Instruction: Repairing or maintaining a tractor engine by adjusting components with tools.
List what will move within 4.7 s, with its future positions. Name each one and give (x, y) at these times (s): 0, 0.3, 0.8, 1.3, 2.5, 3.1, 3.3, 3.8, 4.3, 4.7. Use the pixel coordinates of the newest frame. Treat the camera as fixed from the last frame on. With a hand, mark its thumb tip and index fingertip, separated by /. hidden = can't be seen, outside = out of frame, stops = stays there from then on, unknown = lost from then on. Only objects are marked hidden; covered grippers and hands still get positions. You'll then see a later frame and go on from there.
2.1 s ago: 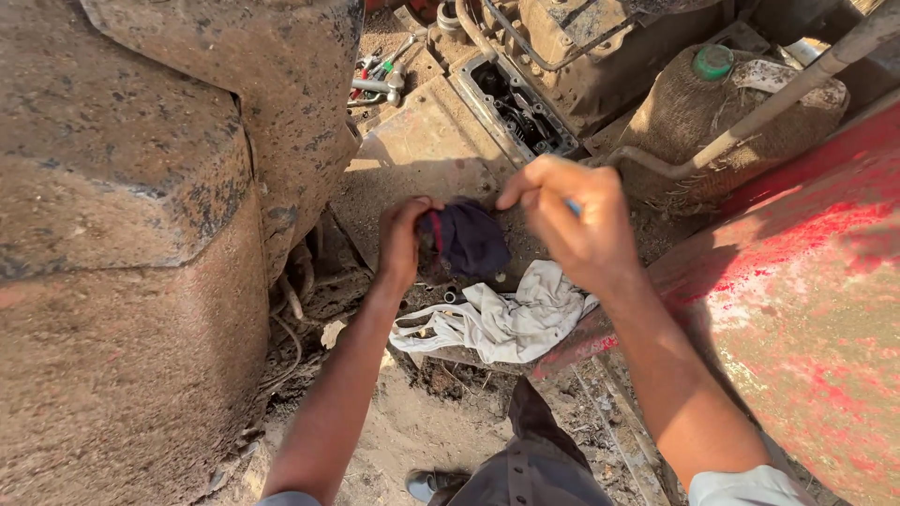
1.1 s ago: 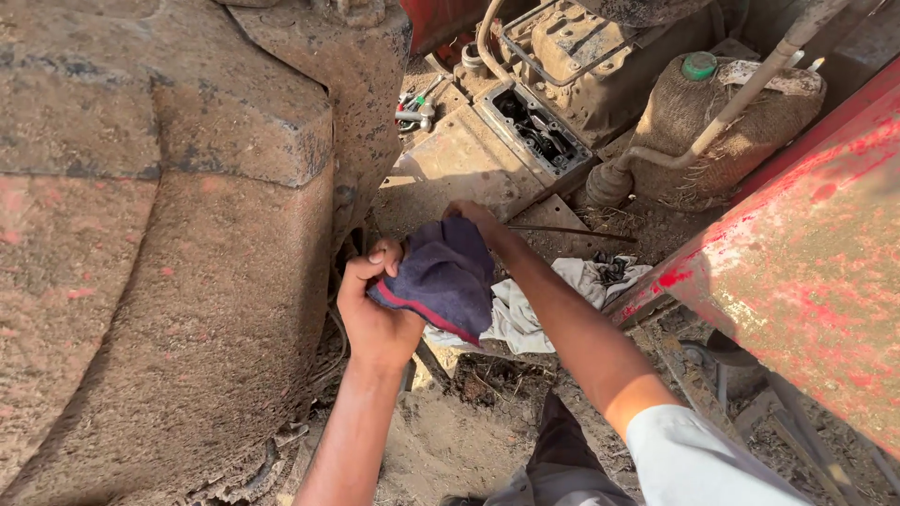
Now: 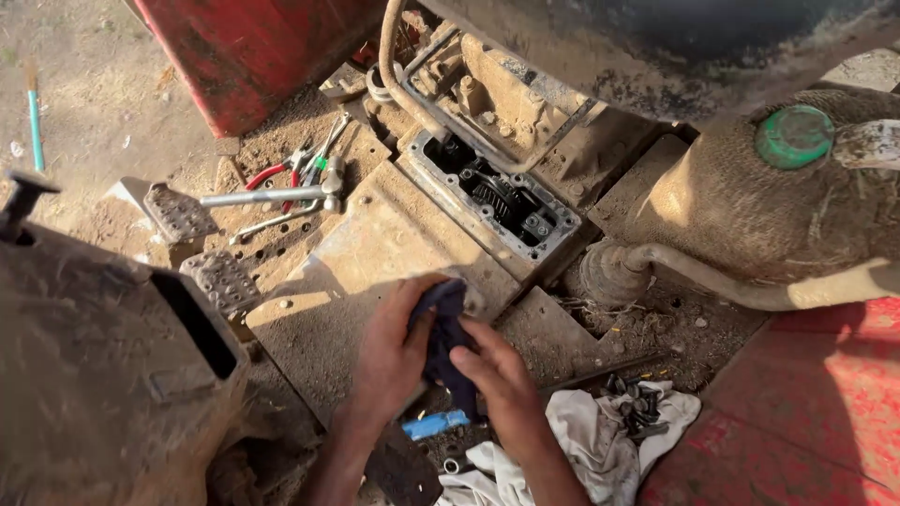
dark navy rag with red trim: (447, 337) (413, 346) (472, 319) (411, 288) (404, 251) stops
left hand: (431, 306)/(441, 277) (401, 275)/(413, 298) (488, 316)/(477, 251) (398, 258)/(403, 257) (398, 205)/(406, 206) stops
right hand: (457, 353)/(447, 324) (445, 315)/(439, 284) (496, 285)/(494, 285) (454, 267)/(443, 260) (472, 227)/(490, 224) (456, 230)/(479, 225) (454, 226)/(473, 226) (450, 234)/(478, 222) (444, 220)/(484, 215) (452, 221)/(487, 218)

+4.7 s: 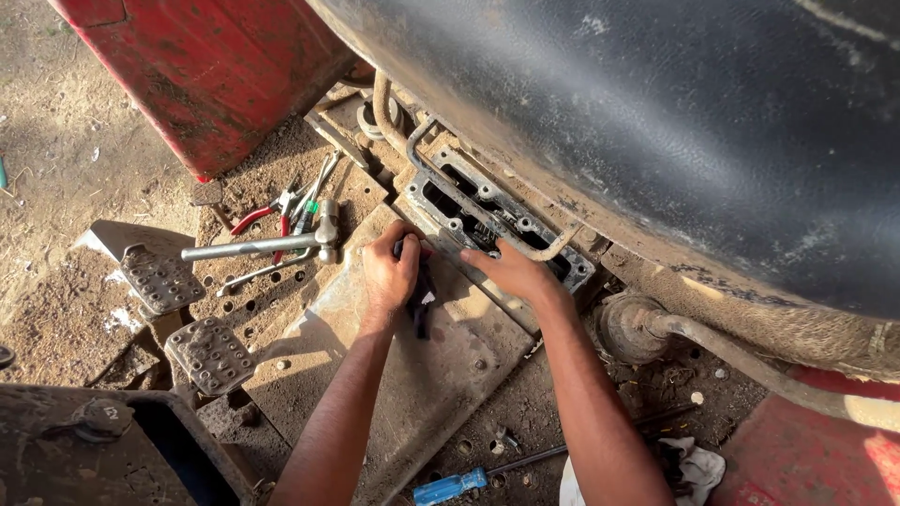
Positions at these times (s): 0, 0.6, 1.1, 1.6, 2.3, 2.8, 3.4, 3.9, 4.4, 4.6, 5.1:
dark navy rag with red trim: (420, 290) (418, 295) (417, 291) (405, 288) (375, 367) (391, 357) (468, 433) outside (422, 356) (381, 355) (381, 355)
long blue-handled screwdriver: (508, 468) (508, 468) (508, 468) (508, 468) (508, 468) outside (585, 497) outside outside (518, 460) (383, 248)
left hand: (410, 237)/(419, 236) (408, 240)/(419, 240) (408, 239)/(419, 238) (386, 236)/(400, 231) (369, 314)/(368, 304) (376, 336)/(385, 311) (450, 400)/(478, 370) (616, 483)/(622, 472) (418, 319)/(413, 328) (358, 303)/(367, 266) (419, 239)/(385, 190)
right hand: (466, 253)/(502, 242) (476, 264)/(481, 253) (478, 252)/(480, 247) (467, 251)/(457, 238) outside/(460, 470) outside/(453, 476) outside/(607, 450) outside outside (424, 385)/(452, 385) (358, 229)/(365, 215)

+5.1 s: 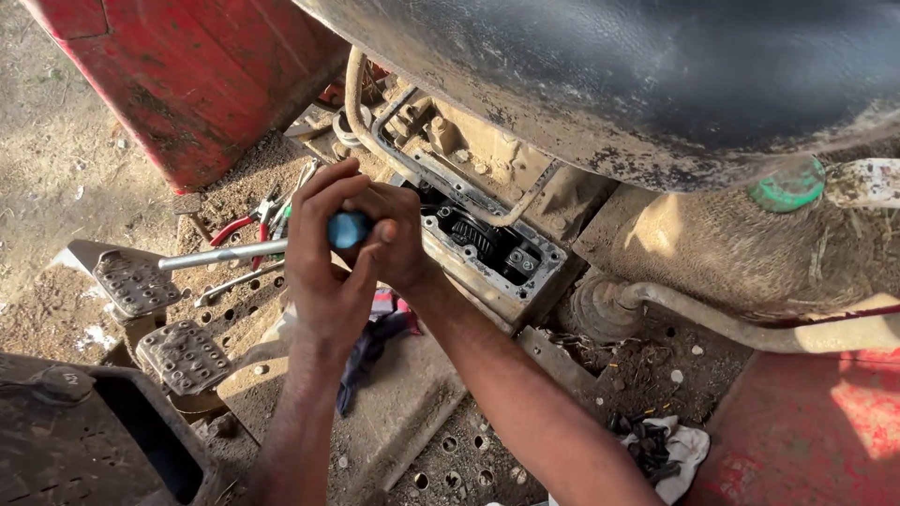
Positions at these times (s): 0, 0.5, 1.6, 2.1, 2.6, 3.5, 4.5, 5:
long blue-handled screwdriver: (352, 229) (346, 223) (322, 236) (318, 230) (335, 236) (313, 272) outside outside
left hand: (386, 222)/(354, 180) (360, 231)/(350, 165) (309, 237)/(322, 229) (310, 240)/(324, 228) (320, 233)/(333, 221) (292, 235)/(311, 221) outside outside
right hand: (332, 219)/(341, 211) (318, 215)/(329, 188) (290, 252)/(311, 267) (285, 252)/(309, 266) (292, 243)/(307, 254) (469, 490)/(458, 463) outside outside

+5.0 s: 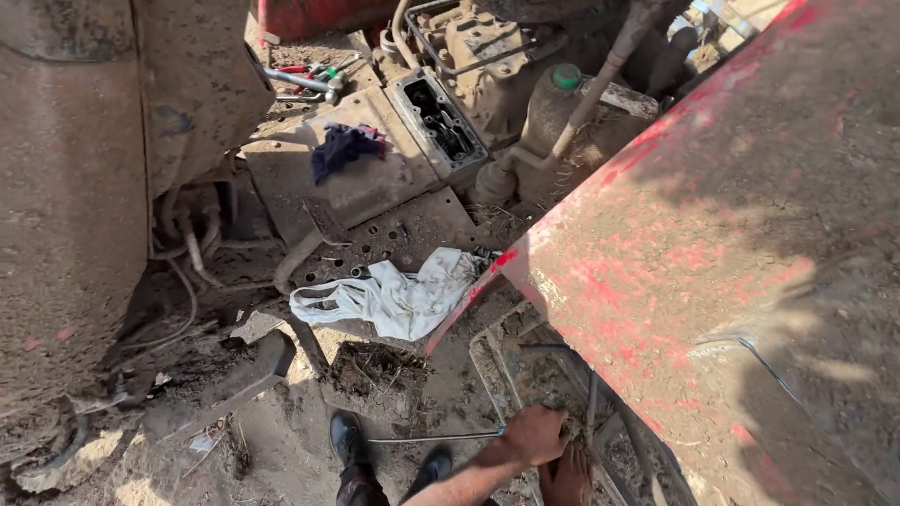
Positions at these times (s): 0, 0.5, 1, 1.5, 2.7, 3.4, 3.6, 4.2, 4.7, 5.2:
long blue-handled screwdriver: (478, 436) (466, 349) (427, 120) (410, 112) (420, 71) (409, 87) (409, 89) (406, 84) (398, 93) (395, 84)
left hand: (565, 438)/(558, 420) (509, 342)/(521, 344) (404, 92)/(407, 131) (408, 71)/(416, 101) (381, 26)/(395, 49) (370, 54)/(386, 70) (374, 60)/(386, 78) (372, 54)/(385, 68) (357, 76)/(375, 84) (357, 60)/(376, 71)
right hand: (540, 452)/(566, 438) (509, 417)/(496, 408) (398, 129)/(414, 115) (423, 121)/(422, 103) (396, 29)/(393, 25) (368, 46)/(366, 63) (372, 46)/(372, 67) (368, 38)/(368, 60) (361, 47)/(360, 66) (364, 46)/(356, 62)

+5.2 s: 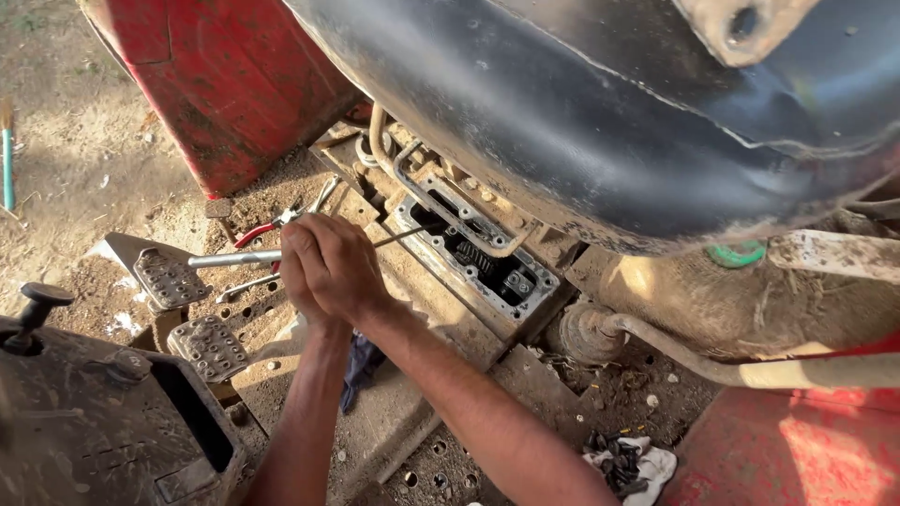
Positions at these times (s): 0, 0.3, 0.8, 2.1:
long blue-handled screwdriver: (363, 249) (385, 242) (379, 252) (419, 248)
left hand: (295, 242)/(327, 242) (319, 233)/(342, 248) (320, 245)/(347, 250) (369, 227)/(382, 247)
right hand: (296, 232)/(295, 246) (331, 238)/(330, 217) (297, 276)/(321, 249) outside

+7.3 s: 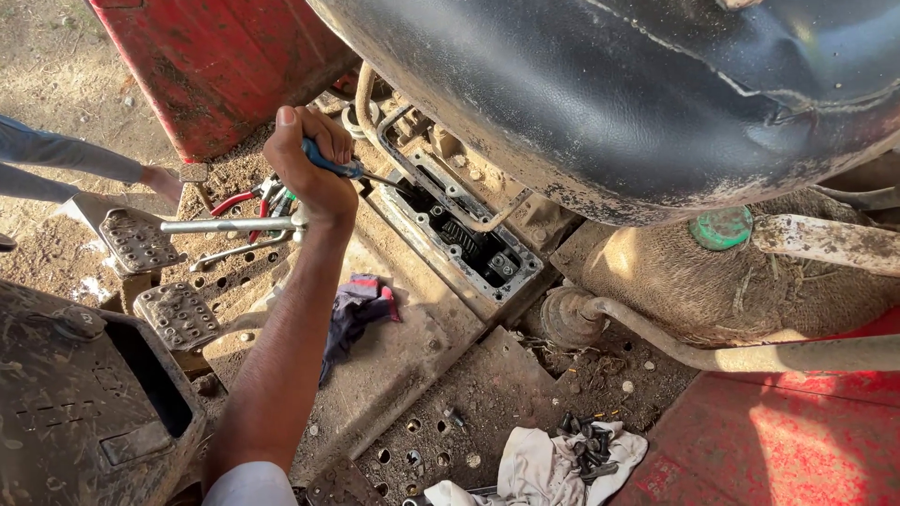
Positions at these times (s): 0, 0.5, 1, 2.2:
long blue-handled screwdriver: (352, 171) (352, 207) (344, 198) outside
left hand: (286, 116)/(320, 151) (302, 185)/(330, 211) (283, 168)/(313, 193) outside

